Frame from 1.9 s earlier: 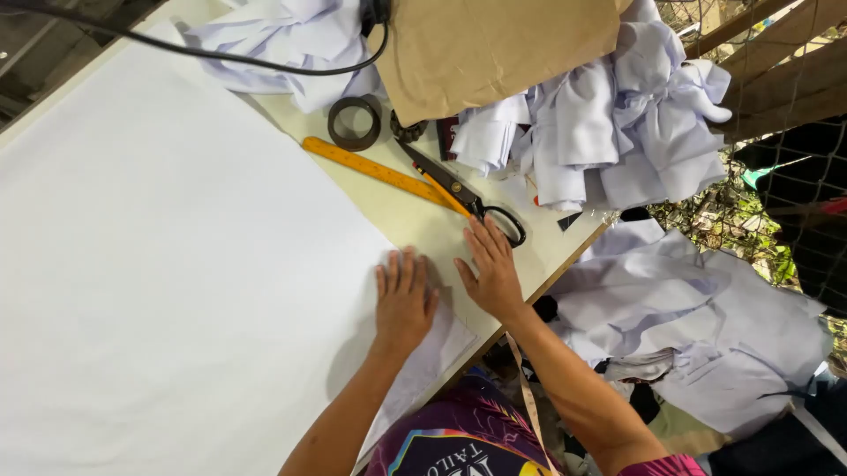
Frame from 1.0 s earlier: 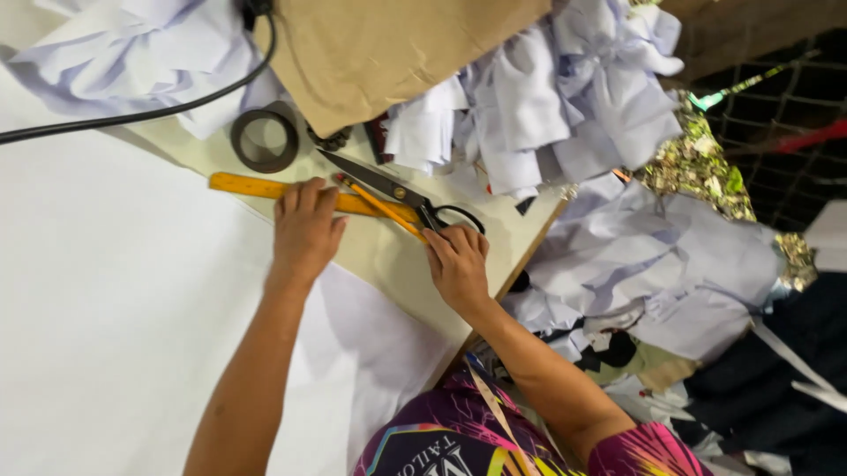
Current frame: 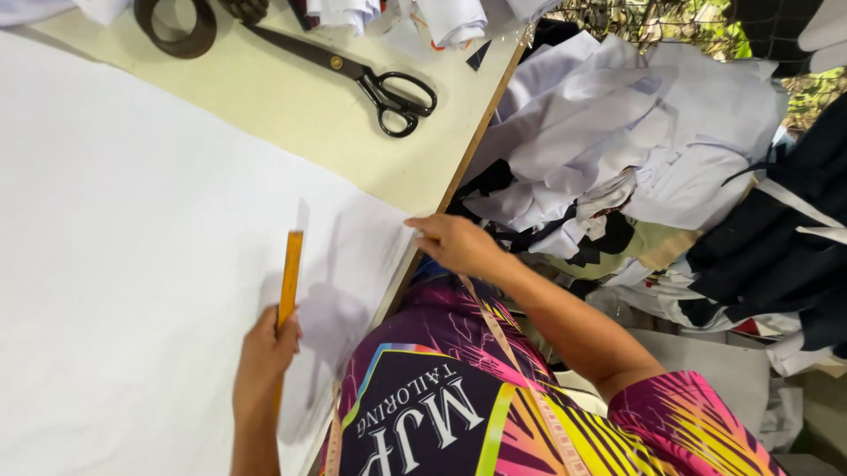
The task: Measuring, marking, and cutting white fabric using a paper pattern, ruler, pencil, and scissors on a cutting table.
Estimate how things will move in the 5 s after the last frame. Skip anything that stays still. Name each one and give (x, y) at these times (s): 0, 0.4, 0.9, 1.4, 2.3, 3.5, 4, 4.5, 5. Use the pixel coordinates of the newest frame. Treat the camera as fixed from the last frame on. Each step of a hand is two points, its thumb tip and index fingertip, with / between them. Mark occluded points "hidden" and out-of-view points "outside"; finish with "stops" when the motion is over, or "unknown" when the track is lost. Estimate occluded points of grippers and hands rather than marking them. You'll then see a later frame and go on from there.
yellow ruler: (285, 324) (279, 402) (263, 377) (248, 353) (410, 377) (397, 295) stops
yellow pencil: hidden hidden hidden (367, 171) (404, 256) (366, 211) (365, 207) (357, 201) (349, 202)
left hand: (293, 316)/(300, 322) (286, 399)/(296, 390) unknown
right hand: (416, 242)/(406, 221) (442, 247)/(440, 217) (472, 293)/(472, 282) (450, 193)/(442, 194) (396, 243)/(387, 244) (363, 245)/(350, 257) (363, 242)/(350, 255) (355, 237)/(344, 241) (344, 240)/(342, 241)

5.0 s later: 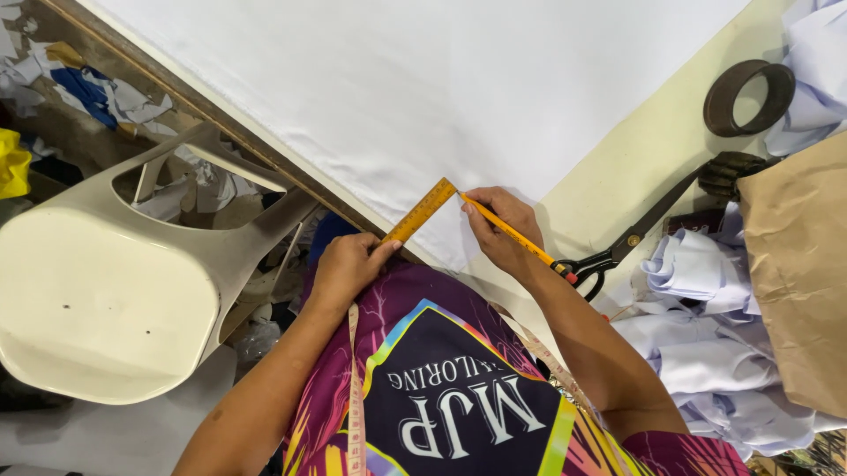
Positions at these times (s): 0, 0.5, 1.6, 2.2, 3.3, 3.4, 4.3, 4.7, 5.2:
yellow ruler: (393, 239) (298, 172) (271, 147) (177, 88) (107, 38) (105, 38) outside outside outside
yellow pencil: (517, 237) (490, 224) (382, 114) (326, 72) outside outside outside outside outside
left hand: (398, 243)/(384, 255) (300, 183)/(290, 197) (271, 150)/(261, 165) (171, 92)/(170, 112) (106, 27)/(114, 54) (105, 26)/(114, 54) outside outside outside
right hand: (470, 205)/(467, 199) (429, 210)/(421, 199) (336, 88)/(334, 77) (278, 49)/(277, 45) outside outside outside outside outside

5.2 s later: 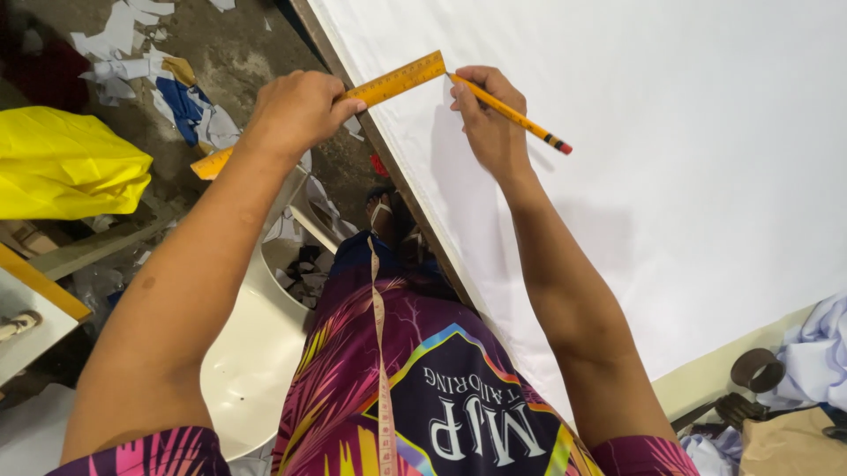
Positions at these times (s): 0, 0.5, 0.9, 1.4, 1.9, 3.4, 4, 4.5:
yellow ruler: (341, 103) (338, 98) outside (420, 56) (436, 202) (703, 368) stops
yellow pencil: (510, 112) (565, 98) (485, 232) (491, 360) (553, 382) (649, 418) stops
brown paper pattern: (797, 447) (797, 447) (797, 447) (797, 447) (797, 447) outside outside (726, 420)
left hand: (362, 104)/(336, 115) (362, 102)/(334, 114) outside (429, 50)/(411, 64) (440, 216)/(428, 208) (678, 343)/(672, 334) (640, 329)/(637, 324) (631, 304)/(623, 313)
right hand: (459, 84)/(455, 78) (503, 61)/(496, 64) (455, 173)/(454, 159) (500, 313)/(499, 302) (579, 351)/(600, 342) outside outside (619, 386)/(625, 372)

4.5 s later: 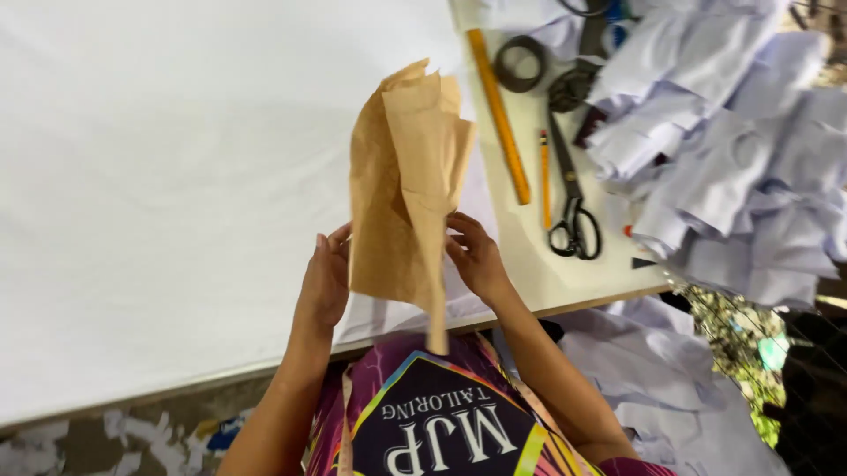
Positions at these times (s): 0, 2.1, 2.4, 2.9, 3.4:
brown paper pattern: (408, 198) outside outside (151, 241) (290, 227)
left hand: (314, 233)/(357, 222) outside (201, 239)/(213, 224) (346, 334)/(355, 281) (382, 200)/(386, 142)
right hand: (447, 237)/(445, 221) (312, 273)/(316, 240) (320, 274)/(330, 244) (441, 259)/(397, 247) (460, 239)/(422, 228)

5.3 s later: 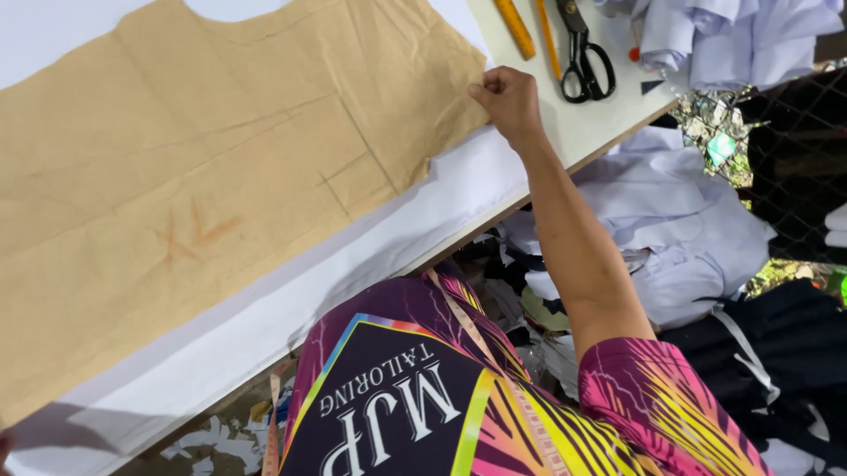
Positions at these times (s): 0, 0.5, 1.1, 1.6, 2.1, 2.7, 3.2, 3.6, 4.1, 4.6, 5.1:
brown paper pattern: (225, 172) (201, 196) (243, 151) (218, 167) (209, 180) (214, 162) (218, 163) (221, 164) (216, 166) (215, 168) (197, 181)
right hand: (470, 87)/(480, 93) (467, 92)/(477, 82) (475, 78)/(492, 67) (474, 76)/(487, 67) (332, 191)/(322, 167) (423, 122)/(442, 73) (440, 118)/(458, 73) (440, 116)/(456, 72) (400, 164)/(403, 124) (433, 151)/(443, 113) (437, 159)/(447, 120)

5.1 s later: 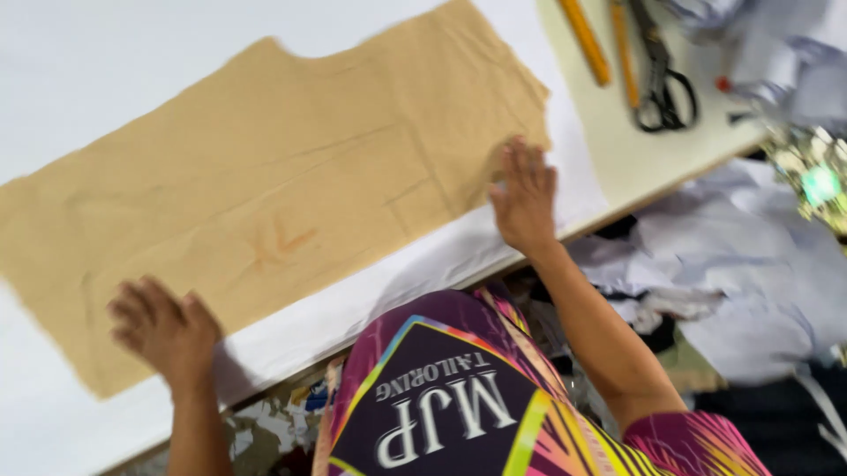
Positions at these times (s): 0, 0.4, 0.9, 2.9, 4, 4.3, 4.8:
brown paper pattern: (271, 192) (294, 173) (294, 170) (278, 206) stops
dark ring weight: hidden hidden hidden outside (164, 279) stops
left hand: (189, 299)/(142, 282) (164, 307)/(113, 295) (86, 358)/(80, 369) (143, 359)/(131, 361) (139, 347)/(106, 343) unknown
right hand: (492, 189)/(506, 151) (474, 194)/(504, 147) (469, 196)/(498, 146) (562, 32)/outside (202, 288)/(183, 292) (371, 126)/(353, 96) outside

